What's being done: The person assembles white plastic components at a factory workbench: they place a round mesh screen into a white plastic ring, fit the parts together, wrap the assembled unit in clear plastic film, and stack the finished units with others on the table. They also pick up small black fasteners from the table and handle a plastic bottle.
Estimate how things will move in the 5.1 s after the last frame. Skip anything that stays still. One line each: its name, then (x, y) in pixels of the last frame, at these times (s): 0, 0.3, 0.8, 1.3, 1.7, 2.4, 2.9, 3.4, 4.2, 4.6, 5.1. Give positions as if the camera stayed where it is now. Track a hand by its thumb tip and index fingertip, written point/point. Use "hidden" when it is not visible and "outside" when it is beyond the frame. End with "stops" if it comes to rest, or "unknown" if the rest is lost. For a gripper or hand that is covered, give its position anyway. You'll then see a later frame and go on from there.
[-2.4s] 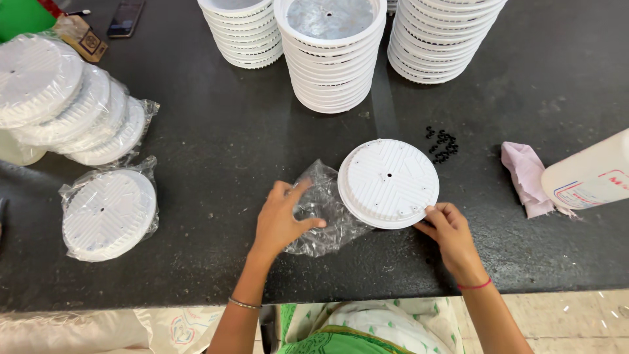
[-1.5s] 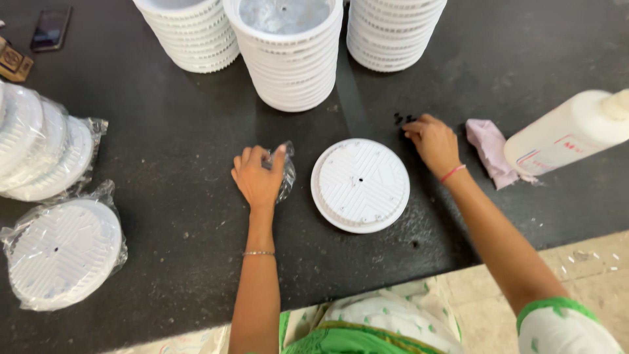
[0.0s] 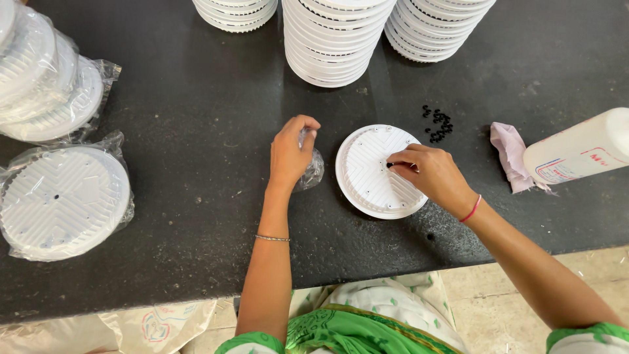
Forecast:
white round plastic housing: (385, 169) (385, 169) (387, 171) (380, 177) (382, 176) (386, 181) (464, 197) (446, 89) outside outside outside
clear plastic bag: (311, 165) (307, 168) (306, 173) (310, 189) (315, 197) (306, 193) (278, 174) (280, 167) stops
small black grommet: (389, 164) (390, 165) (389, 167) hidden hidden (387, 180) (463, 195) (439, 92) outside outside outside
left hand: (313, 130)/(313, 123) (329, 137)/(307, 142) (325, 139)/(305, 143) (338, 160)/(328, 156) (345, 164)/(329, 155) (335, 166)/(339, 164) (290, 134)/(293, 134) (286, 126)/(287, 126) (285, 124)/(283, 123) (279, 119)/(277, 119) (278, 121)/(276, 121)
right hand: (395, 169)/(391, 161) (397, 164)/(393, 143) (391, 170)/(381, 122) (383, 181)/(367, 132) (385, 177)/(361, 130) (453, 188)/(442, 181) (523, 203)/(513, 204) (451, 157)/(438, 147) (413, 5)/outside outside (361, 7)/outside

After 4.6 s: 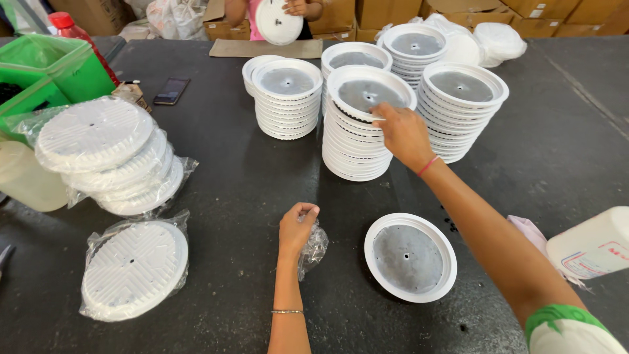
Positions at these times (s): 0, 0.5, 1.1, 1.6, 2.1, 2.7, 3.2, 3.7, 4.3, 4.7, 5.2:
white round plastic housing: (371, 94) (373, 96) (377, 94) (381, 78) (379, 63) hidden hidden hidden hidden hidden hidden
white round plastic housing: (409, 257) (409, 257) (409, 257) (409, 257) (409, 257) (409, 257) (408, 253) (369, 267) (372, 267) (379, 265) (382, 265)
clear plastic bag: (313, 246) (313, 246) (320, 243) (319, 242) (317, 244) (311, 245) (315, 246) (318, 269) (318, 271) (325, 269) (328, 270)
stack of white round housings: (360, 136) (360, 136) (357, 123) (360, 109) (365, 93) (365, 125) stops
left hand: (316, 207)/(314, 207) (315, 209)/(313, 209) (318, 205)/(314, 206) (314, 204)/(311, 205) (316, 206)/(313, 204) (309, 205)/(306, 204) (315, 206)/(311, 206) (346, 227)/(349, 237) (346, 228)/(348, 233) (351, 227)/(352, 232) (354, 227)/(354, 234)
right hand: (377, 122)/(374, 113) (386, 130)/(392, 107) (334, 165)/(396, 144) (347, 154)/(384, 122) (358, 131)/(386, 117) (432, 227)/(430, 219) (407, 292)/(403, 280) (426, 240)/(421, 234) (459, 203)/(461, 198) (410, 239)/(406, 235) (393, 259)/(388, 254)

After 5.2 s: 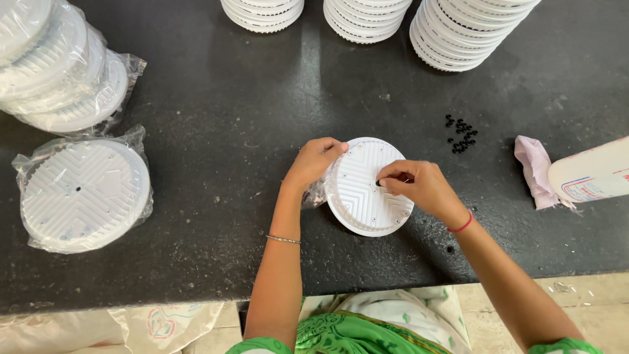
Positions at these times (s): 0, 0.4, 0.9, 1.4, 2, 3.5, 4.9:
white round plastic housing: (372, 186) (373, 186) (373, 186) (373, 186) (373, 186) outside outside
white round plastic housing: (84, 193) (84, 193) (84, 193) (84, 193) (84, 193) (84, 193) (242, 157)
clear plastic bag: (316, 193) (316, 192) (315, 192) (315, 192) (314, 193) (228, 151) (223, 227)
clear plastic bag: (85, 191) (85, 191) (85, 191) (85, 191) (85, 191) (85, 191) (246, 153)
left hand: (345, 147)/(344, 154) (346, 147)/(345, 154) (345, 147)/(345, 154) (345, 147)/(345, 154) (345, 148)/(344, 155) (178, 122)/(178, 121) (211, 177)/(193, 177)
right hand: (387, 183)/(381, 177) (386, 186)/(382, 174) (384, 188)/(380, 178) (383, 189)/(378, 179) (381, 188)/(371, 131) outside (320, 199)/(308, 184)

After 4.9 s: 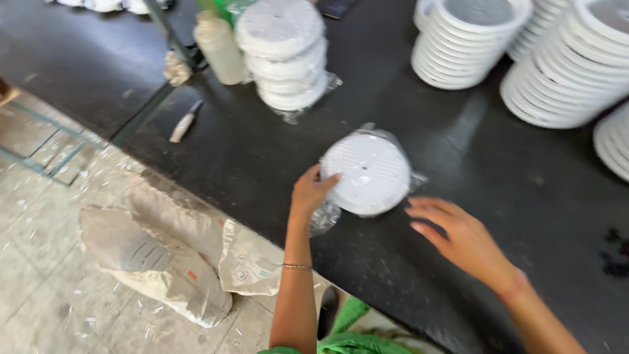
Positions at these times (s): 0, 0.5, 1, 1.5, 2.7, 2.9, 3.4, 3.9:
white round plastic housing: (366, 172) (484, 190) (520, 201) (505, 202) (472, 236) (464, 235) (454, 232) (467, 242)
white round plastic housing: hidden (469, 191) (508, 197) (485, 195) hidden hidden hidden hidden
clear plastic bag: (325, 216) (423, 225) (463, 225) (448, 215) hidden hidden (392, 211) (406, 224)
clear plastic bag: (370, 171) (477, 188) (511, 198) (500, 197) (486, 230) (491, 233) (465, 237) (461, 237)
left hand: (338, 174)/(324, 169) (456, 181)/(463, 156) (517, 186)/(519, 179) (455, 170)/(463, 168) (528, 183)/(512, 182) (539, 187)/(518, 190) (429, 173)/(418, 168) (432, 176)/(429, 185)
right hand: (419, 230)/(414, 213) (484, 197)/(505, 153) (534, 199)/(538, 191) (570, 209)/(566, 207) (508, 230)/(512, 220) (543, 250)/(521, 246) (516, 249)/(506, 246) (528, 270)/(520, 266)

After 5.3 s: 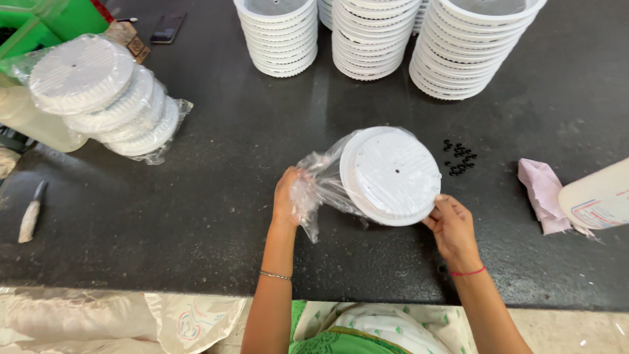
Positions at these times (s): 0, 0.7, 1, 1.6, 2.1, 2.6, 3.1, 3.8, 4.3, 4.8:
white round plastic housing: (395, 174) (381, 186) (379, 185) (396, 181) (377, 179) (371, 184) stops
white round plastic housing: (383, 180) (374, 193) (373, 194) hidden hidden hidden hidden hidden hidden hidden
clear plastic bag: (303, 197) (317, 215) hidden hidden hidden hidden hidden hidden hidden hidden
clear plastic bag: (329, 185) (340, 199) (319, 197) (319, 193) (310, 175) (299, 180) (291, 189) (302, 202) (300, 204) (301, 210)
left hand: (299, 170)/(302, 172) (313, 180)/(314, 184) (294, 180)/(296, 178) (320, 180)/(308, 171) (297, 159)/(294, 148) (288, 154)/(280, 160) (296, 154)/(281, 161) (317, 172)/(310, 165) (314, 173)/(306, 165) (317, 181)/(315, 169)
right hand: (440, 198)/(431, 197) (426, 202)/(417, 199) (426, 194)/(418, 197) (442, 193)/(433, 199) (422, 180)/(420, 173) (446, 168)/(449, 164) (443, 173)/(448, 168) (377, 183)/(372, 175) (380, 184)/(374, 176) (399, 189)/(375, 182)

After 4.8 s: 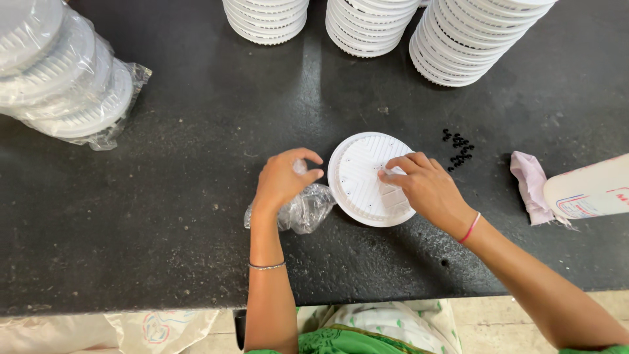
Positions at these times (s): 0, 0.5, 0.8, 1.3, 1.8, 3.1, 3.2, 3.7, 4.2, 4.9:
white round plastic housing: (376, 177) (392, 178) (437, 194) (339, 93) (328, 98) stops
white round plastic housing: hidden (375, 181) (375, 181) (375, 181) (378, 179) (373, 214) stops
clear plastic bag: (302, 207) (309, 222) (294, 207) (294, 215) (290, 216) (320, 272) (380, 292) (431, 290) (445, 298) (388, 278)
pink cloth rag: (531, 187) (531, 187) (531, 187) (531, 187) (531, 187) (525, 203) (509, 222) (470, 269) (487, 271) outside
small black grommet: (388, 172) (393, 172) (438, 188) (337, 96) (327, 100) stops
left hand: (320, 175)/(317, 162) (320, 196)/(344, 179) (299, 177)/(308, 159) (313, 190)/(313, 179) (309, 191)/(308, 180) (330, 241)/(332, 210) (396, 253)/(394, 219) (460, 249)/(458, 231) (470, 253)/(460, 241) (396, 236)/(387, 219)
right hand: (408, 185)/(382, 176) (451, 185)/(446, 170) (487, 200)/(473, 191) (350, 130)/(345, 118) (394, 141)/(391, 131) (551, 196)/(537, 194) (532, 213)/(519, 216) (516, 258)/(519, 233) (502, 245)/(480, 237) outside

